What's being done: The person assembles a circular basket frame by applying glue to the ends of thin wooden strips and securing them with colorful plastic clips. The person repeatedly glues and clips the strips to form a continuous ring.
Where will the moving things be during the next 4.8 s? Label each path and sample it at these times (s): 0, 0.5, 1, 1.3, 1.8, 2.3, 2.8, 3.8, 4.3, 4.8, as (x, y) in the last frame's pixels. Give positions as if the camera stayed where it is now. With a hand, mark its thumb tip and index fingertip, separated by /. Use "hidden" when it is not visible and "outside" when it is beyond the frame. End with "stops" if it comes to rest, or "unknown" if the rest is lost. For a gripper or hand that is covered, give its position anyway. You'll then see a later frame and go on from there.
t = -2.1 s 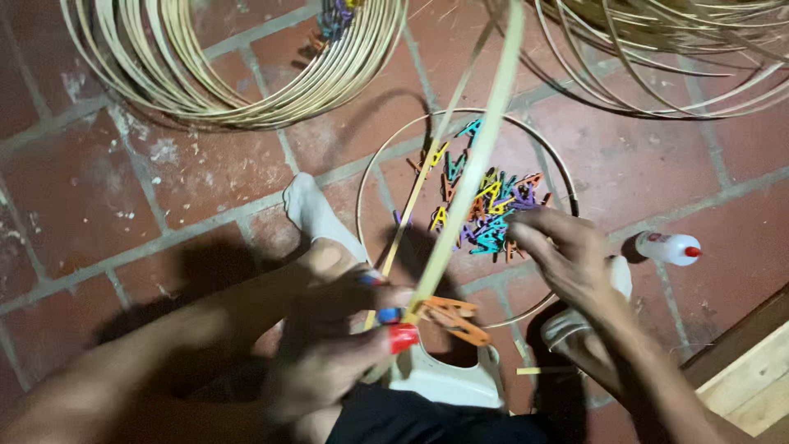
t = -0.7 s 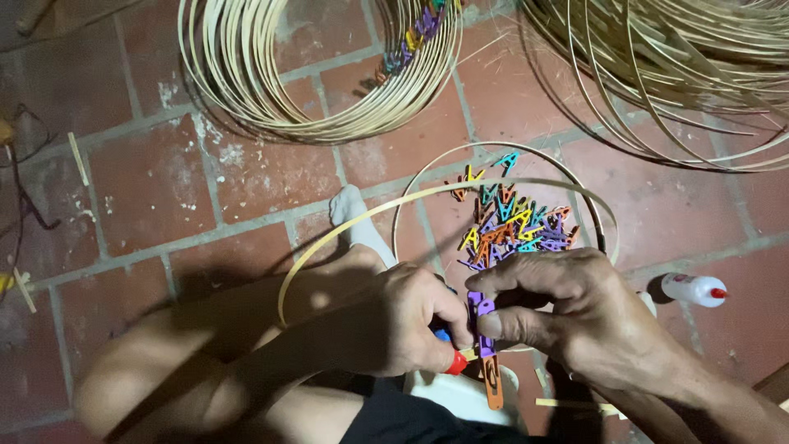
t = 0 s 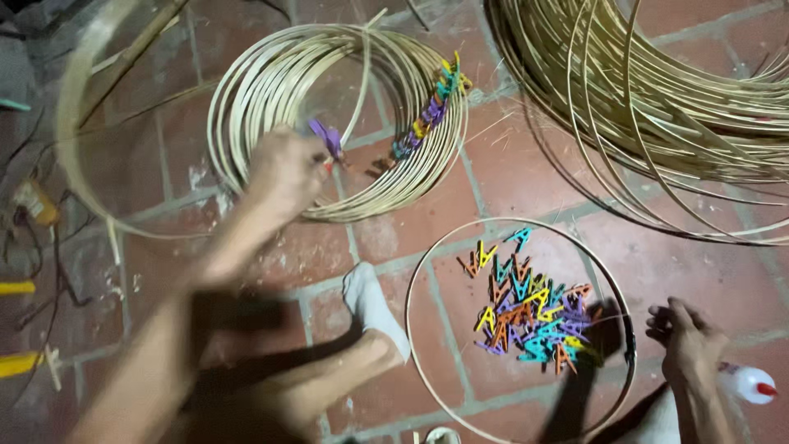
thin wooden strip: (71, 136) (277, 129) (327, 100) hidden hidden hidden hidden hidden hidden hidden
thin wooden strip: hidden hidden (717, 248) (519, 285) outside (447, 427) (476, 443) (496, 424) (502, 419) outside
orange plastic clip: (341, 160) (366, 173) (385, 164) (388, 174) stops
purple plastic clip: (325, 136) (364, 174) (382, 167) (387, 176) stops
left hand: (321, 169)/(325, 164) (363, 190)/(368, 185) (387, 178)/(394, 178) (486, 182)/(516, 189) (419, 205)/(422, 189) (406, 246)/(408, 239) (418, 249)/(421, 240) (548, 248)/(548, 258) (567, 265)/(566, 270) (567, 242)/(571, 244)
right hand: (674, 300)/(668, 298) (727, 280)/(723, 285) outside outside outside (639, 338)/(645, 331) (652, 342)/(641, 324) (602, 286)/(594, 287) (589, 279)/(583, 283) (671, 326)/(659, 325)

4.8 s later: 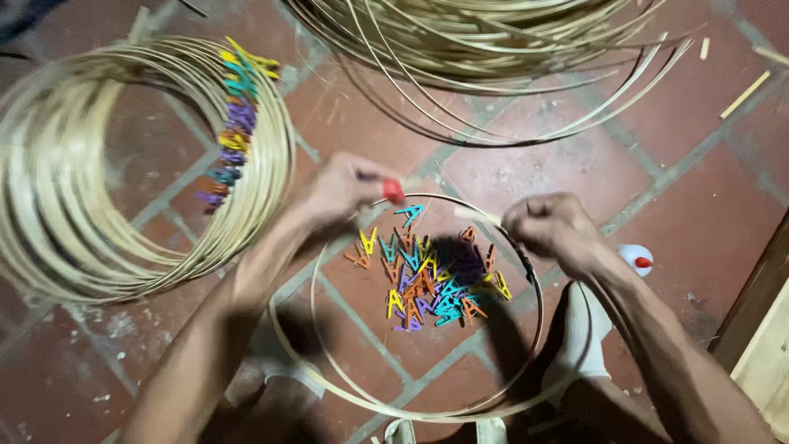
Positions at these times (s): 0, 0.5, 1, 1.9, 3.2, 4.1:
white glue bottle with red cap: (635, 259) (635, 259) (635, 259) (571, 258) outside (609, 261)
thin wooden strip: (425, 417) outside (545, 244) (302, 335) (344, 334) (332, 319)
left hand: (394, 194)/(401, 193) outside outside outside/(334, 423) outside/(377, 436) outside/(357, 413)
right hand: (517, 229)/(509, 232) outside outside (559, 264)/(587, 234) outside (598, 259)/(627, 251)

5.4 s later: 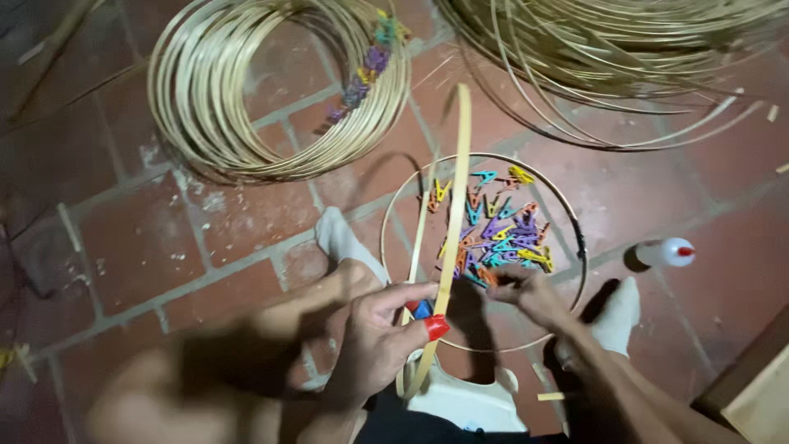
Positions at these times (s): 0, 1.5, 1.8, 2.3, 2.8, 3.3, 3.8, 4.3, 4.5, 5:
thin wooden strip: (457, 203) (455, 187) (401, 194) (355, 221) (52, 117) (210, 36) (164, 37) (148, 47) (148, 47) hidden
thin wooden strip: hidden hidden hidden hidden hidden (563, 141) (564, 152) (456, 293) (395, 351) (418, 324)
orange plastic clip: (488, 279) (456, 322) (482, 365) (465, 390) (255, 66) (311, 124) (322, 103) (329, 98) (333, 95) (342, 88)
purple plastic clip: hidden hidden (524, 259) (435, 314) (239, 42) (310, 117) (317, 107) stops
left hand: (439, 325)/(440, 292) (426, 327)/(431, 315) (447, 356)/(456, 344) (443, 363)/(440, 352) (252, 93)/(252, 79) (299, 139)/(306, 134) (302, 140)/(310, 129) (394, 131)/(410, 140) (415, 122)/(418, 113) (347, 117)/(348, 103)
right hand: (495, 290)/(493, 273) (517, 239)/(514, 222) (564, 258)/(549, 225) (485, 315)/(469, 239) (614, 173)/(610, 178) (607, 146)/(608, 147) (608, 152)/(610, 150) (757, 251)/(758, 237) (682, 253)/(679, 237) (586, 211)/(582, 193)

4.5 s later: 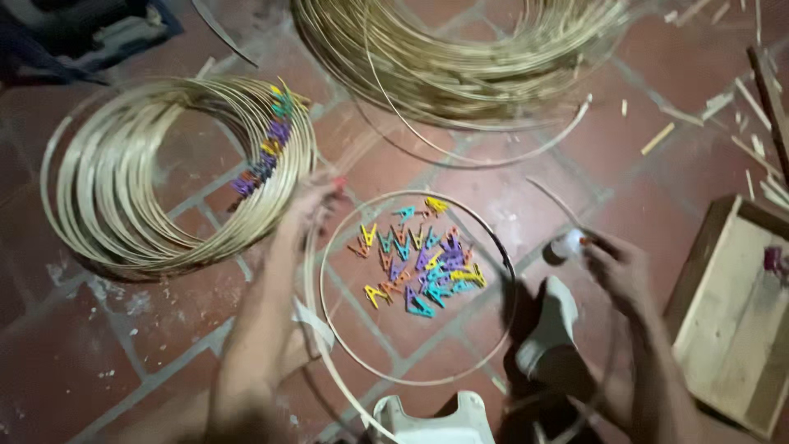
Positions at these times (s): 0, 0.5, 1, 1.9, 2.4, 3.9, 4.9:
thin wooden strip: (364, 413) (382, 377) (395, 382) (419, 391) (428, 381) (411, 363) (638, 227)
left hand: (333, 184)/(335, 175) (268, 192)/(268, 178) (297, 192)/(298, 183) (377, 210)/(383, 209) (359, 205)/(363, 206) (396, 159)/(398, 166) (463, 382)/(470, 361)
right hand: (588, 246)/(582, 232) (508, 226)/(500, 211) (502, 231)/(495, 218) (480, 234)/(472, 225) (477, 233)/(465, 221) (488, 203)/(481, 205) (489, 367)/(483, 355)

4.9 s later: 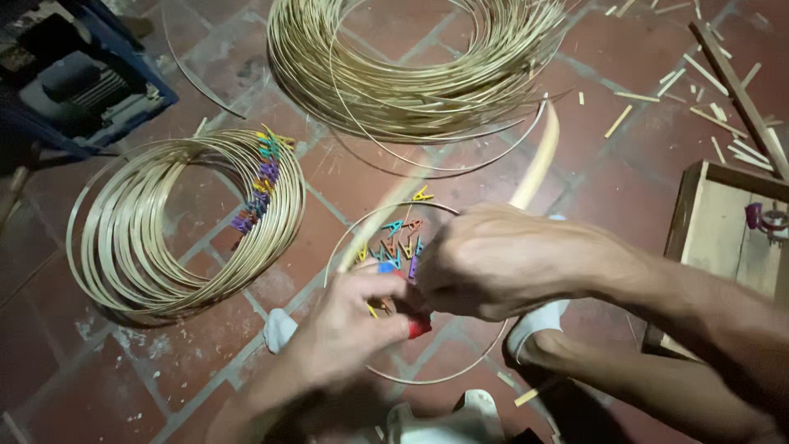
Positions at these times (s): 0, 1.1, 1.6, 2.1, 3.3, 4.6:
white glue bottle with red cap: hidden (521, 205) (486, 241) (492, 236) (550, 217) (550, 217)
thin wooden strip: (536, 160) (377, 194) (394, 188) (402, 181) (365, 184) (376, 188)
yellow plastic clip: hidden hidden hidden (411, 253) (455, 272) (413, 269)
left hand: (423, 320)/(426, 301) (396, 285)/(392, 257) (411, 291)/(402, 254) (413, 281)/(407, 245) (381, 277)/(381, 258) (387, 287)/(387, 261)
right hand: (440, 301)/(437, 295) (516, 220)/(532, 193) (494, 277)/(467, 215) (517, 279)/(465, 209) (486, 277)/(485, 268) (464, 248)/(455, 228)

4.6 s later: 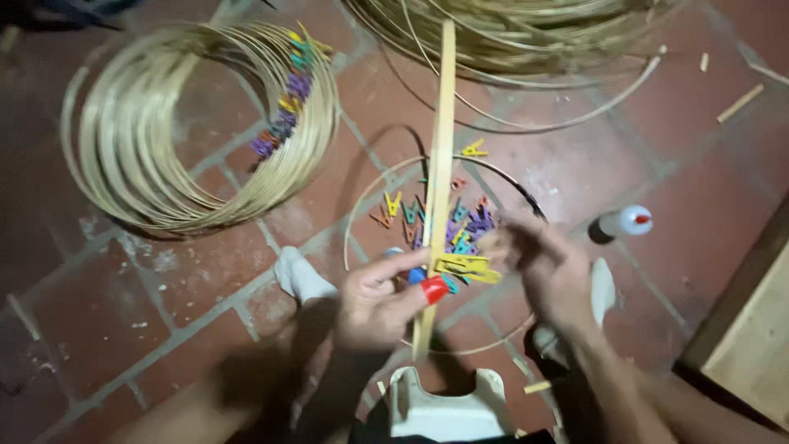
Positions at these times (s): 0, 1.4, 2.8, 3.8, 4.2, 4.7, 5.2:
thin wooden strip: (443, 160) (371, 208) (50, 110) hidden hidden hidden hidden
thin wooden strip: (505, 123) (505, 123) (505, 123) (368, 197) (376, 322) (373, 346) (400, 346)
yellow plastic clip: (466, 268) (444, 347) hidden hidden hidden hidden hidden
teal plastic clip: hidden (554, 202) (261, 158) (246, 166) (246, 166) (246, 166) hidden
left hand: (434, 287)/(437, 253) (419, 337)/(427, 322) (227, 189)/(224, 181) (326, 119)/(343, 125) (305, 193)/(308, 194) (305, 261)/(307, 254) (329, 245)/(336, 242)
right hand: (523, 246)/(517, 219) (565, 215)/(563, 163) (581, 181)/(574, 187) (601, 186)/(600, 169) (562, 236)/(556, 221) (558, 239)/(553, 224) (541, 235)/(534, 224)

